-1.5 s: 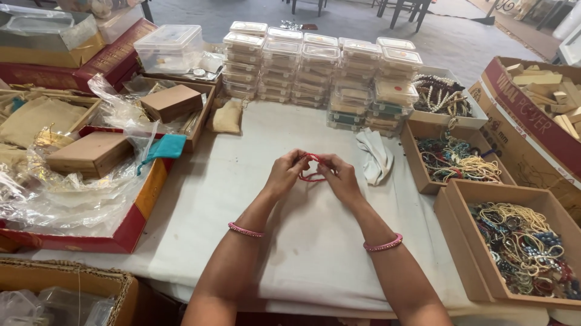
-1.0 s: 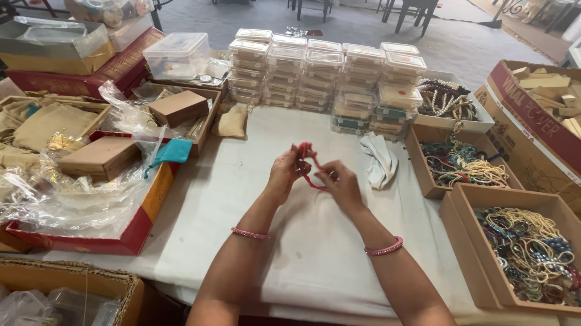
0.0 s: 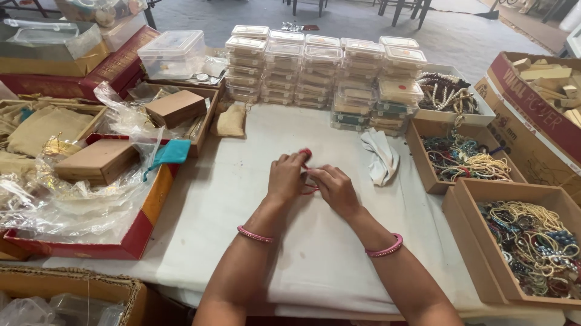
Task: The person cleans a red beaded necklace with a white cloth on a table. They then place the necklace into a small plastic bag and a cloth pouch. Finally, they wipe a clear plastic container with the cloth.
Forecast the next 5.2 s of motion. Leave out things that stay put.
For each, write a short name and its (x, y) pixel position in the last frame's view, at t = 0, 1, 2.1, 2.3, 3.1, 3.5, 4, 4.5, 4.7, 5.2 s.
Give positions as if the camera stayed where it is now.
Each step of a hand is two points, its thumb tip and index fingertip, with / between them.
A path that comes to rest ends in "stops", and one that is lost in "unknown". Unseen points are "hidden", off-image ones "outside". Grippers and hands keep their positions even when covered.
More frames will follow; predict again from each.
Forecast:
red beaded necklace: (307, 170) (303, 158) (314, 171) (314, 173) (315, 175) (314, 177) (313, 175) (315, 175) (316, 175) hidden
white cloth: (381, 157) (381, 157) (381, 157) (381, 157) (381, 157) (381, 157) (337, 146) (287, 166) (304, 156) (291, 171)
left hand: (305, 174)/(307, 154) (304, 171)/(305, 152) (311, 176)/(311, 175) (313, 179)/(313, 179) (313, 172)/(312, 175) (311, 171)/(315, 166) (308, 171)/(311, 169) (316, 181)/(318, 179) (312, 173)/(315, 167) (321, 184)/(324, 178)
right hand: (314, 178)/(311, 171) (310, 185)/(313, 175) (315, 176)/(314, 165) (315, 176)/(316, 166) (321, 172)/(318, 166) (321, 173)/(323, 164) (348, 166)/(341, 157) (314, 166)/(307, 165) (334, 156)/(325, 156) (319, 166)/(315, 166)

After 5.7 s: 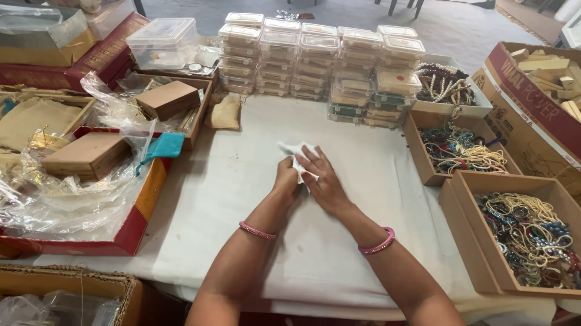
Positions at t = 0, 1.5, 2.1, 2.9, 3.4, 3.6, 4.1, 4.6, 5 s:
red beaded necklace: hidden hidden (314, 160) (308, 161) (302, 157) (303, 158) (308, 169) (309, 165) (312, 166)
white cloth: (299, 155) (316, 140) (335, 150) (382, 142) (371, 149) stops
left hand: (303, 164)/(307, 156) (313, 164)/(316, 157) (314, 157)/(317, 152) (302, 155)/(306, 150) (297, 152)/(298, 147) (296, 152)/(297, 147) (303, 159)/(310, 159) (307, 161)/(315, 158) (309, 164)/(307, 156)
right hand: (301, 174)/(297, 156) (328, 158)/(325, 146) (357, 144)/(345, 147) (340, 154)/(357, 133) (308, 170)/(317, 163) (314, 169)/(321, 165) (314, 169)/(315, 167) (316, 166)/(316, 148) (315, 168)/(310, 155)

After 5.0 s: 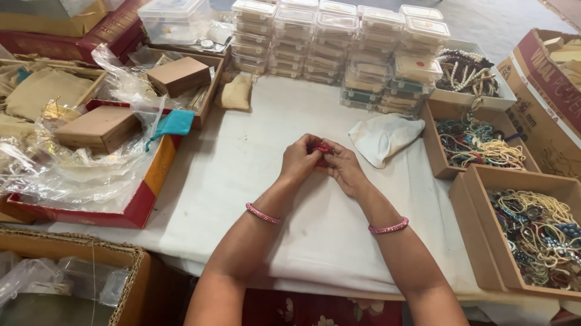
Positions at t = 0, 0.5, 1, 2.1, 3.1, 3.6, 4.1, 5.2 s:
red beaded necklace: (322, 152) (329, 155) (330, 154) (330, 158) (324, 153) (329, 157) stops
small clear plastic bag: hidden hidden hidden hidden (284, 143) (321, 134) (323, 143) (324, 145)
left hand: (319, 150)/(318, 141) (321, 149)/(329, 138) (331, 158)/(328, 135) (162, 97)/(160, 98) (267, 132)/(274, 130) (312, 136)/(308, 131) (322, 139)/(318, 133) (323, 143)/(322, 130)
right hand: (325, 154)/(320, 140) (338, 144)/(328, 145) (336, 145)/(328, 142) (338, 147)/(329, 147) (330, 142)/(322, 143) (335, 141)/(325, 142) stops

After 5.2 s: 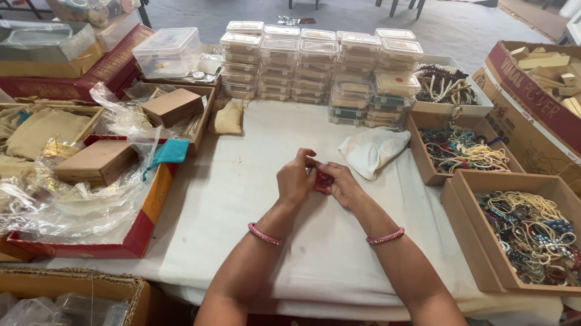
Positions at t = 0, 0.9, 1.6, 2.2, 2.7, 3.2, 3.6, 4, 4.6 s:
red beaded necklace: (323, 182) (325, 187) (328, 188) (322, 165) (317, 170) (311, 173) hidden hidden hidden
left hand: (313, 166)/(311, 154) (325, 207)/(330, 159) (324, 192)/(315, 166) (326, 177)/(318, 166) (316, 176)/(312, 163) (315, 170)/(309, 160) (317, 176)/(310, 161) (312, 177)/(309, 166) (312, 172)/(309, 147)
right hand: (321, 162)/(318, 168) (322, 171)/(318, 171) (322, 173)/(322, 174) (317, 160)/(316, 157) (313, 167)/(313, 161) (314, 168)/(307, 163) (308, 172)/(307, 167) (309, 171)/(311, 164) (310, 172)/(307, 166)

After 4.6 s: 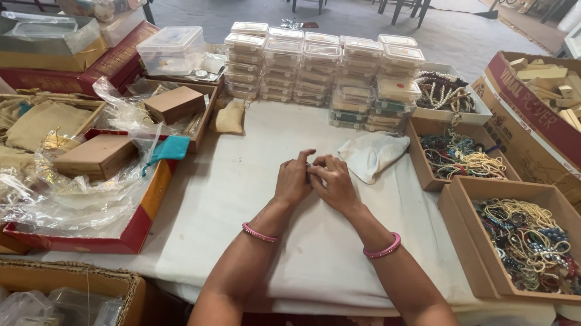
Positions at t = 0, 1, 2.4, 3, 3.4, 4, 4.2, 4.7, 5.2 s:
red beaded necklace: hidden hidden (314, 163) (313, 165) (309, 168) (316, 169) (319, 178) (316, 164) (320, 167)
small clear plastic bag: hidden hidden (314, 161) (313, 164) (309, 166) (315, 167) (319, 177) (317, 163) (320, 166)
left hand: (313, 175)/(312, 150) (311, 182)/(319, 145) (313, 164)/(313, 154) (309, 157)/(311, 159) (304, 151)/(309, 154) (299, 149)/(307, 152) (300, 149)/(309, 154) (317, 172)/(316, 161) (320, 168)/(319, 164)
right hand: (312, 176)/(310, 169) (308, 175)/(317, 169) (322, 161)/(323, 156) (311, 171)/(315, 165) (317, 165)/(320, 163) (321, 165)/(324, 163) (325, 170)/(324, 168) (327, 159)/(331, 149) (327, 161)/(329, 161)

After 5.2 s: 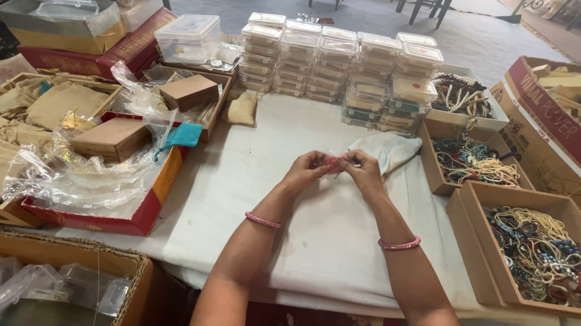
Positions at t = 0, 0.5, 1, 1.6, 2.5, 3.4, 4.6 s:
red beaded necklace: (331, 165) (331, 165) (312, 156) (333, 164) (330, 164) (334, 167) (336, 159)
small clear plastic bag: (331, 164) (332, 163) (313, 153) (333, 160) (330, 164) (334, 167) (336, 159)
left hand: (332, 165)/(331, 161) (325, 159)/(329, 161) (307, 143)/(315, 139) (327, 160)/(327, 151) (199, 93)/(185, 81) (4, 153)/(2, 157) (321, 165)/(319, 161)
right hand: (339, 159)/(341, 159) (334, 164)/(338, 151) (326, 162)/(321, 157) (334, 162)/(330, 158) (331, 166)/(332, 162) (325, 170)/(334, 162) (340, 165)/(344, 156)

